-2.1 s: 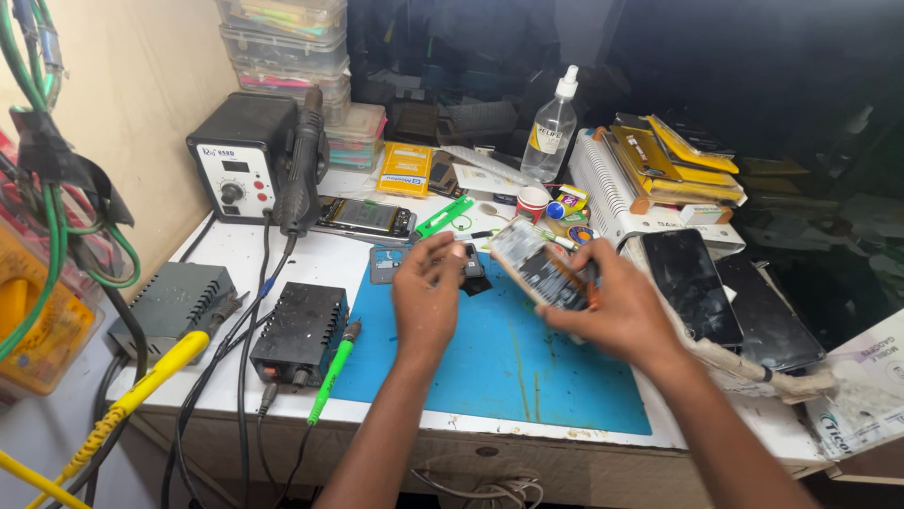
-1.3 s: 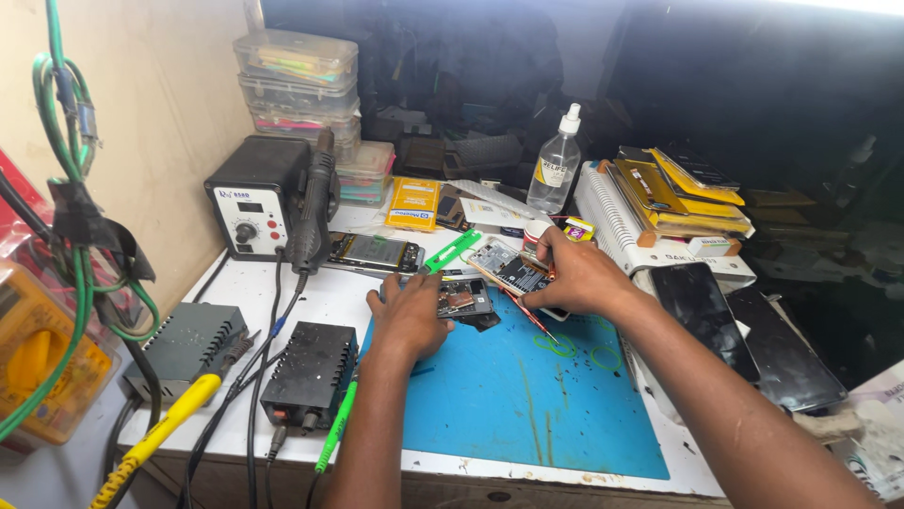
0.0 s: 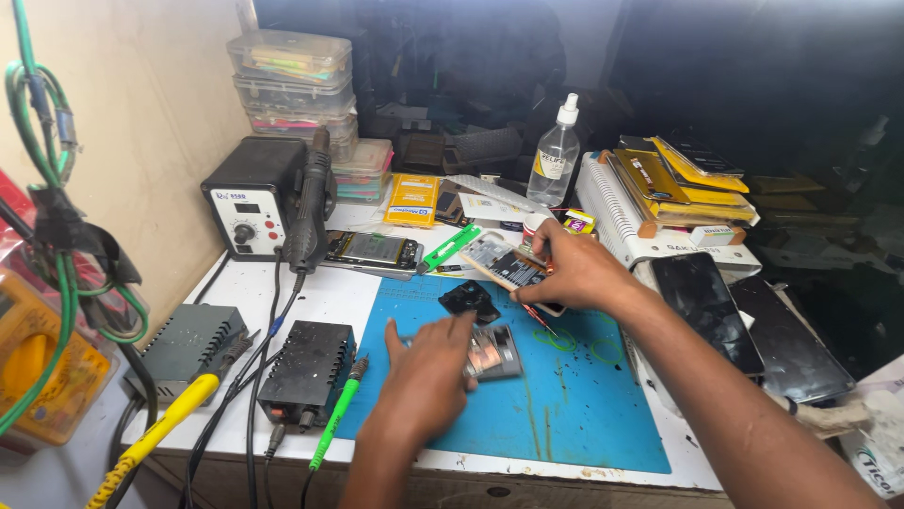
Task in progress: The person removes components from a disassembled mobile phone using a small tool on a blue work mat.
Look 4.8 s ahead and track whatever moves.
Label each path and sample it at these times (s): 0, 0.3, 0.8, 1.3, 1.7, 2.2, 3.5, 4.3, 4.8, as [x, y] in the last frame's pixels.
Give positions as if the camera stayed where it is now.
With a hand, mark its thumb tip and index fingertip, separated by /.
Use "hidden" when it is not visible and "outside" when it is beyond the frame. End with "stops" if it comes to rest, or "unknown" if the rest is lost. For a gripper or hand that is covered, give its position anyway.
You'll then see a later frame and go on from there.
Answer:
opened phone body: [510, 270] [461, 281] [444, 288] [451, 290] stops
grey phone back cover: [475, 356] [475, 392] stops
copper-shielded circuit board: [484, 352] [493, 388] [487, 384] [482, 389] [464, 282] stops
orange-handled precision tool: [547, 260] [499, 263] [496, 291] [539, 375] [513, 268] [540, 348] [546, 297] [530, 325] [536, 325]
left hand: [463, 386]/[469, 313] [470, 421]/[476, 352] [476, 424]/[465, 331] [484, 423]/[433, 308] [485, 426]/[428, 308] [484, 424]/[431, 303] [444, 374]/[438, 331] [435, 381]/[436, 338] [430, 379]/[434, 337]
right hand: [519, 302]/[541, 254] [480, 313]/[493, 258] [473, 316]/[487, 282] [505, 406]/[523, 362] [479, 293]/[501, 259] [500, 353]/[522, 340] [508, 290]/[521, 287] [491, 314]/[494, 305] [491, 323]/[490, 315]

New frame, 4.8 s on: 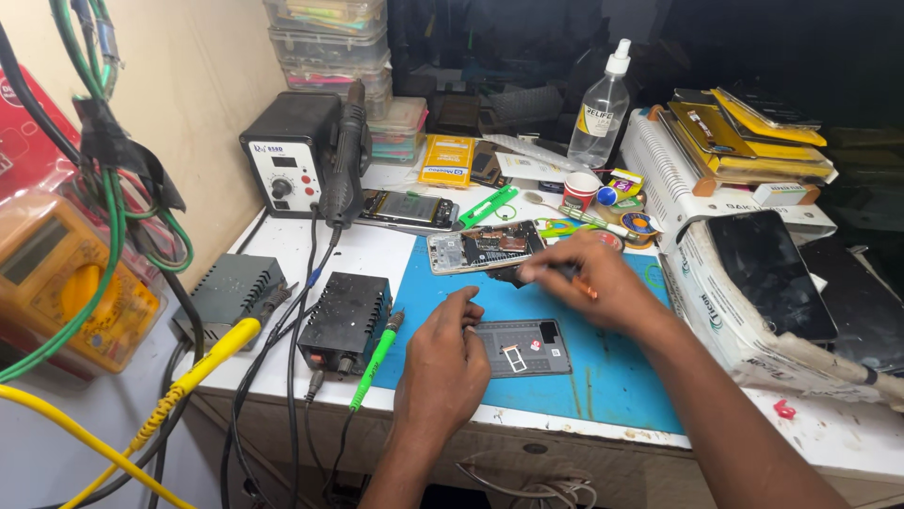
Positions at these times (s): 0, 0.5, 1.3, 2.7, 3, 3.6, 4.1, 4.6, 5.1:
orange-handled precision tool: [576, 281] [547, 331] [566, 290] [599, 247] [582, 282] [583, 245] [602, 237] [606, 239] [578, 279]
tiny pink phone component: [535, 345] [535, 345] [535, 345] [535, 345] [535, 345] [535, 345] [535, 345] [535, 345] [577, 309]
left hand: [466, 331]/[471, 290] [469, 334]/[471, 292] [491, 310]/[496, 278] [483, 294]/[495, 267] [488, 293]/[495, 267] [509, 301]/[510, 295] [513, 316]/[513, 305] [501, 308]/[509, 296] [530, 239]/[530, 237]
right hand: [529, 278]/[527, 271] [502, 359]/[504, 346] [529, 292]/[526, 283] [564, 248]/[564, 241] [540, 305]/[538, 294] [553, 232]/[557, 228] [569, 222]/[572, 210] [575, 224]/[579, 212] [547, 309]/[546, 295]

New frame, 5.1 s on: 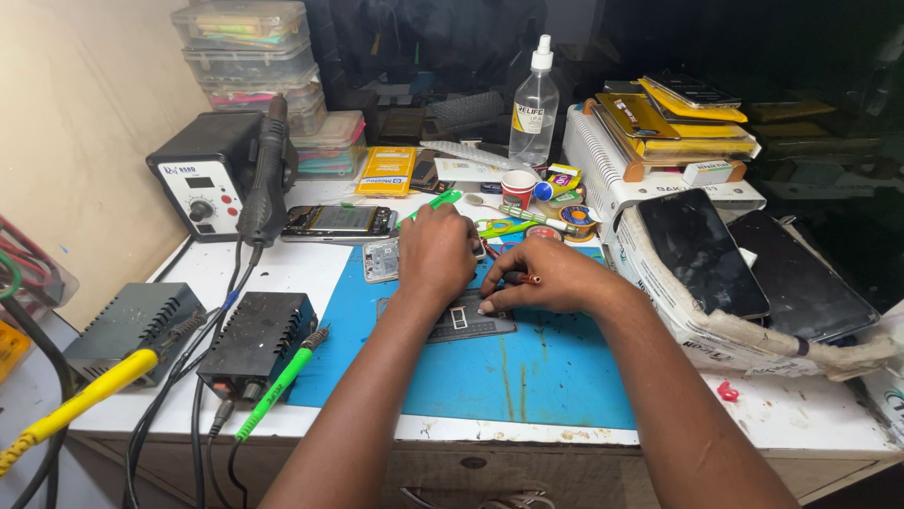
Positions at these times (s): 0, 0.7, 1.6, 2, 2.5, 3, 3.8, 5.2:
grey phone back cover: [455, 317] [455, 317] [455, 317] [455, 317] [455, 317] [455, 317] [449, 315] [491, 340]
white SIM tray: [459, 318] [461, 308] [460, 276] [463, 276] [458, 265] [455, 233] [423, 240] hidden
orange-handled precision tool: [520, 279] [512, 289] [509, 284] [512, 284] [513, 260] [520, 233] [500, 280] [629, 343]
left hand: [471, 242]/[471, 240] [478, 327]/[454, 297] [458, 265]/[459, 272] [457, 265]/[461, 270] [468, 264]/[475, 262] [453, 233]/[468, 237] [423, 241]/[418, 237] [491, 270]/[465, 270]
right hand: [489, 313]/[490, 299] [486, 318]/[489, 307] [483, 301]/[488, 289] [485, 302]/[491, 289] [468, 270]/[481, 261] [471, 244]/[472, 236] [467, 336]/[467, 287] [582, 327]/[574, 314]

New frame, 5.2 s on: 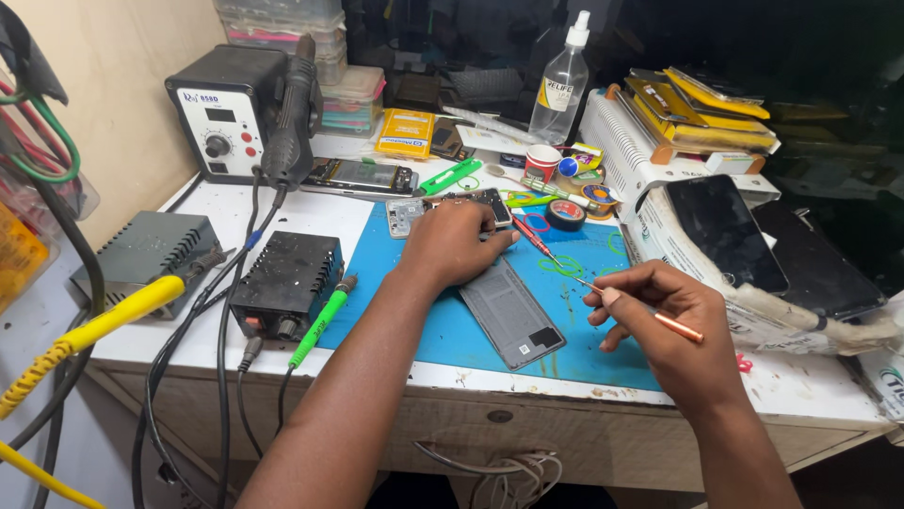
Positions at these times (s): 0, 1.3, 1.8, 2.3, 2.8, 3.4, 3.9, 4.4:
grey phone back cover: [506, 310] [560, 296] [515, 309] [493, 310] [504, 320] [500, 322] [497, 310] [485, 312]
orange-handled precision tool: [653, 315] [673, 276] [674, 301] [627, 319] [633, 327] [641, 335] [620, 336] [615, 339]
left hand: [513, 240]/[484, 239] [557, 238]/[553, 259] [519, 273]/[510, 238] [465, 269]/[426, 252] [511, 288]/[487, 258] [491, 389]/[541, 303] [541, 337]/[509, 282] [536, 333]/[516, 286]
right hand: [608, 297]/[599, 286] [627, 264]/[653, 266] [671, 252]/[618, 265] [582, 296]/[574, 293] [590, 303]/[581, 296] [599, 310]/[588, 302] [579, 316]/[572, 309] [574, 327]/[578, 328]

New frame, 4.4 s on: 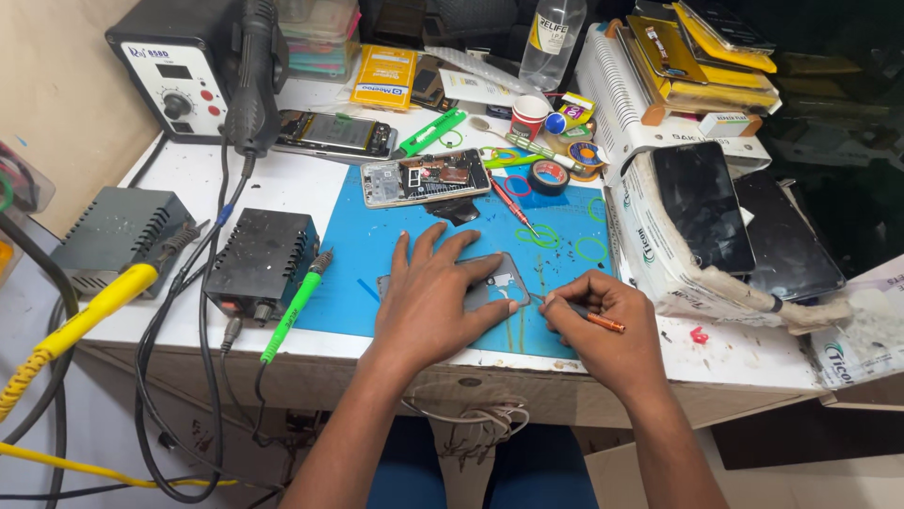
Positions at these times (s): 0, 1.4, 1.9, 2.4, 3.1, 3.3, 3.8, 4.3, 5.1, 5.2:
grey phone back cover: [466, 287] [447, 295] stops
orange-handled precision tool: [588, 315] [583, 309] [577, 301] [574, 301] [578, 300] [576, 299] [572, 296] [571, 294] [560, 288] [554, 290]
left hand: [513, 311]/[497, 263] [496, 315]/[513, 302] [493, 320]/[514, 307] [492, 317]/[512, 309] [492, 320]/[515, 307] [493, 318]/[516, 308] [496, 318]/[517, 307] [497, 318]/[520, 307] stops
right hand: [550, 303]/[554, 303] [549, 297]/[549, 296] [544, 291]/[544, 293] [540, 289]/[542, 292] [542, 288]/[543, 294] [541, 287]/[542, 292] [542, 283]/[543, 288] [541, 281]/[544, 286] [528, 283]/[528, 271] [522, 283]/[522, 270]

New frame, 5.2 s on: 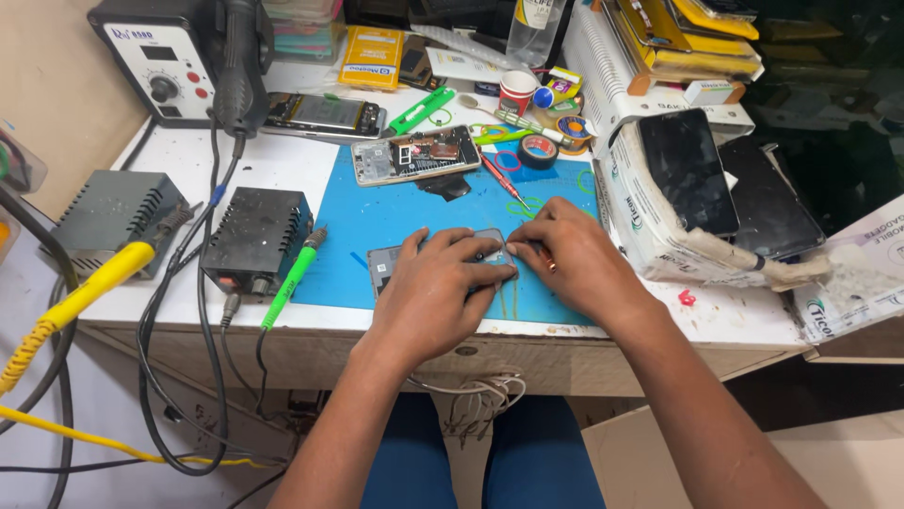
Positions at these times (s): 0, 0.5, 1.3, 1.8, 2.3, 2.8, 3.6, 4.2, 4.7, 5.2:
orange-handled precision tool: [544, 256] [583, 245] [562, 261] [561, 258] stops
right hand: [513, 250]/[512, 238] [551, 240]/[560, 225] [533, 254]/[533, 256] [532, 250]/[533, 252] stops

